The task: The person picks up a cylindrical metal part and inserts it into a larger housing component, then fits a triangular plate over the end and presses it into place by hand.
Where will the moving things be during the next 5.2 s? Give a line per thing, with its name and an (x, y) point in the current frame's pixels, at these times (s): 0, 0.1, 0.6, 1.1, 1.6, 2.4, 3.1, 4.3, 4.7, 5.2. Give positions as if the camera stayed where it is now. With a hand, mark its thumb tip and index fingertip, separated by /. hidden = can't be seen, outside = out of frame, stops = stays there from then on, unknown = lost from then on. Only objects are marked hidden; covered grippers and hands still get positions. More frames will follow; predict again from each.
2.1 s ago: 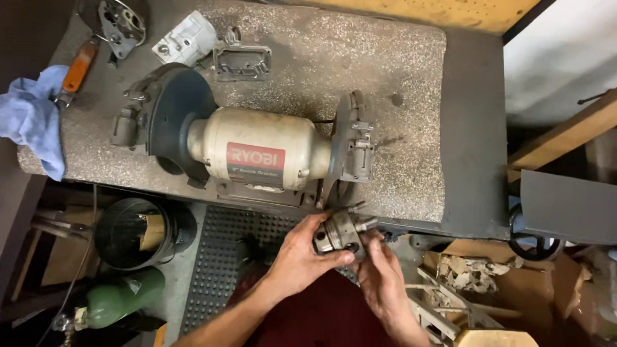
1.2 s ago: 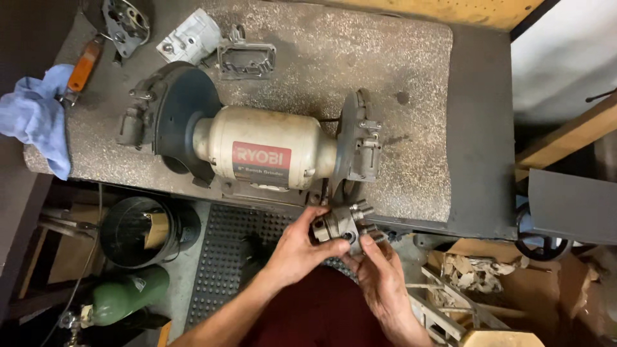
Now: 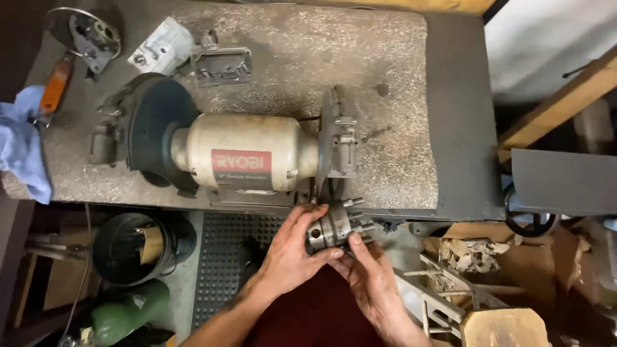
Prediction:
cylindrical steel pump head with studs: (334, 227) (334, 228) (328, 228) (336, 240) (339, 250) (331, 236) (330, 228) (332, 229) (329, 227) (326, 225)
left hand: (340, 252)/(325, 210) (339, 252)/(324, 210) (336, 249)/(321, 209) (343, 266)/(326, 222) (309, 245)/(342, 257) (321, 221)/(317, 220) (327, 236)/(318, 215) (333, 249)/(323, 214) (329, 246)/(319, 212) (328, 246)/(317, 210)
right hand: (353, 237)/(346, 227) (351, 238)/(345, 229) (348, 234)/(339, 226) (358, 241)/(344, 232) (358, 265)/(354, 222) (351, 243)/(351, 229) (362, 241)/(351, 230) (362, 239)/(349, 219) (353, 237)/(347, 231) (350, 236)/(344, 229)

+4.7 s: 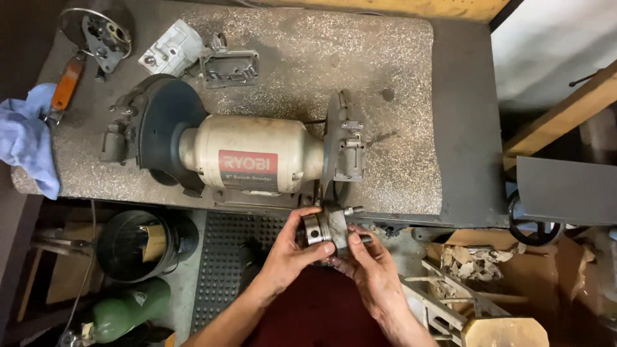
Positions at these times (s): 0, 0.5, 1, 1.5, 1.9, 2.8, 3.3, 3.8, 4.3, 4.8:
left hand: (331, 247)/(321, 214) (329, 247)/(319, 211) (326, 256)/(319, 215) (326, 251)/(319, 212) (310, 231)/(326, 227) (325, 232)/(319, 216) (327, 243)/(320, 207) (323, 256)/(315, 213) (327, 252)/(319, 215) (328, 244)/(319, 210)
right hand: (355, 239)/(349, 233) (352, 238)/(346, 231) (352, 247)/(346, 238) (351, 243)/(346, 234) (354, 252)/(350, 242) (350, 240)/(340, 229) (351, 241)/(344, 233) (351, 252)/(347, 242) (351, 244)/(343, 240) (350, 240)/(347, 232)

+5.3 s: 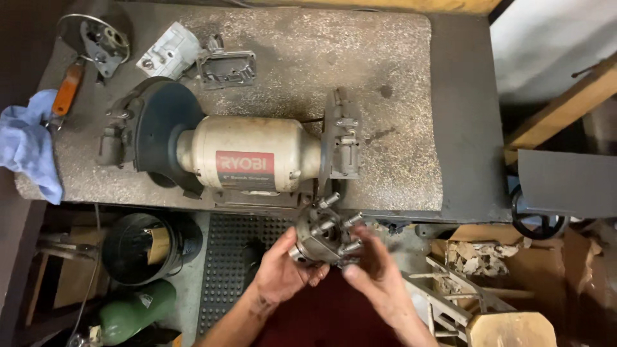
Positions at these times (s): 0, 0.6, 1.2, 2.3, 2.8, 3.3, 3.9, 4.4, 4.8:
cylindrical steel pump head with studs: (322, 236) (340, 226) (347, 211) (346, 225) (358, 262) (349, 238) (344, 221) (346, 212) (347, 212)
left hand: (294, 231)/(327, 238) (322, 233)/(337, 228) (338, 221)/(353, 227) (333, 237)/(333, 247) (342, 280)/(347, 242) (348, 261)/(327, 223) (333, 230)/(334, 228) (340, 215)/(331, 223) (341, 215)/(332, 227)
right hand: (349, 268)/(352, 229) (351, 235)/(344, 222) (357, 204)/(350, 219) (362, 224)/(339, 225) (372, 237)/(341, 254) (351, 261)/(351, 242) (358, 221)/(334, 229) (357, 205)/(344, 220) (358, 206)/(345, 221)

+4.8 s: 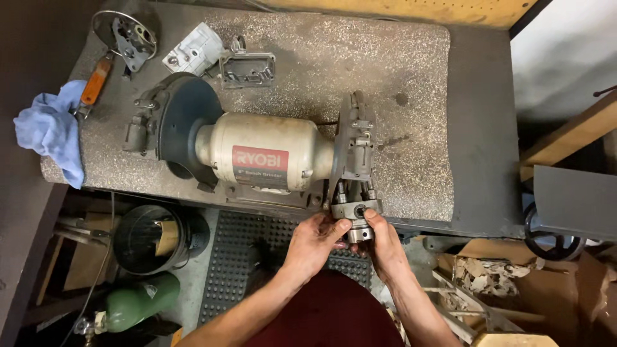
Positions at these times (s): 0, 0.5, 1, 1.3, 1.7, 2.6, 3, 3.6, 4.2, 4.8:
cylindrical steel pump head with studs: (357, 215) (356, 215) (354, 243) (348, 230) (345, 240) (359, 217) (359, 213) (355, 243) (358, 246) (356, 216)
left hand: (351, 217)/(341, 229) (351, 221)/(340, 233) (340, 252)/(342, 249) (330, 229)/(344, 229) (318, 233)/(338, 234) (357, 229)/(373, 232) (361, 220)/(367, 229) (350, 254)/(367, 260) (348, 254)/(348, 273) (345, 223)/(340, 234)
right hand: (368, 210)/(354, 224) (368, 213)/(353, 226) (360, 252)/(364, 240) (346, 240)/(353, 228) (344, 258)/(354, 241) (361, 222)/(355, 229) (359, 215)/(360, 229) (372, 253)/(359, 237) (356, 244)/(361, 233) (354, 207)/(358, 200)

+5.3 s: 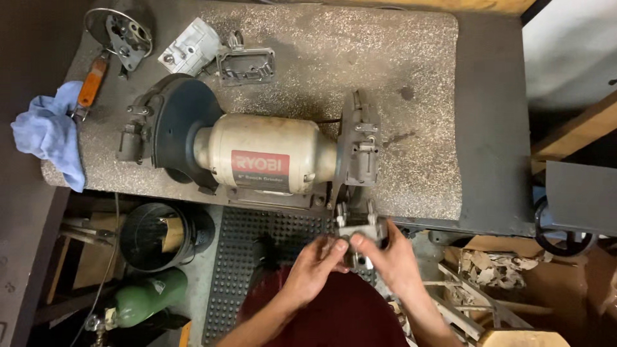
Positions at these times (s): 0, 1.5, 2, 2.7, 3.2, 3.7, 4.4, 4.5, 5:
cylindrical steel pump head with studs: (359, 235) (364, 218) (371, 268) (319, 276) (251, 271) (92, 273) (39, 249) (32, 247) outside
left hand: (344, 244)/(350, 244) (350, 226)/(376, 227) (366, 281)/(380, 271) (305, 282)/(334, 266) (257, 274)/(289, 253) (166, 244)/(234, 264) (112, 230)/(170, 240) (107, 236)/(164, 243) (77, 262)/(103, 243)
right hand: (356, 240)/(367, 230) (363, 214)/(380, 207) (380, 273)/(378, 238) (330, 287)/(325, 268) (284, 280)/(287, 250) (207, 267)/(210, 254) (180, 218)/(179, 249) (175, 218)/(170, 249) (65, 244)/(75, 218)

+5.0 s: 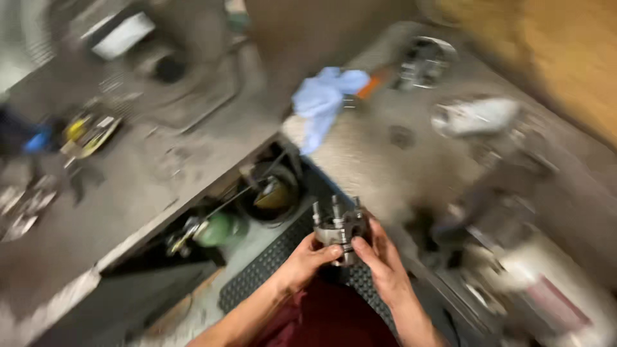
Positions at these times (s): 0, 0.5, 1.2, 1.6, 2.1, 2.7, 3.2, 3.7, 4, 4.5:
cylindrical steel pump head with studs: (339, 233) (139, 187) (5, 231) (22, 221) (65, 132) hidden hidden hidden hidden hidden
light gray aluminum housing: (475, 117) (475, 117) (475, 117) (475, 117) (475, 117) (475, 117) (490, 138) (450, 117) (421, 126) (402, 198)
left hand: (338, 247)/(345, 236) (210, 209)/(204, 198) (49, 238)/(24, 259) (63, 228)/(27, 227) (229, 141)/(231, 125) (435, 151)/(455, 128) (489, 132)/(475, 117) (448, 99)/(447, 97) (407, 97)/(430, 97) (372, 182)/(415, 148)
right hand: (355, 237)/(353, 209) (200, 202)/(215, 164) (155, 185)/(164, 183) (170, 174)/(174, 173) (328, 165)/(336, 156) (437, 175)/(483, 183) (423, 162)/(450, 163) (418, 150)/(440, 154) (413, 142)/(444, 143) (373, 205)/(417, 199)

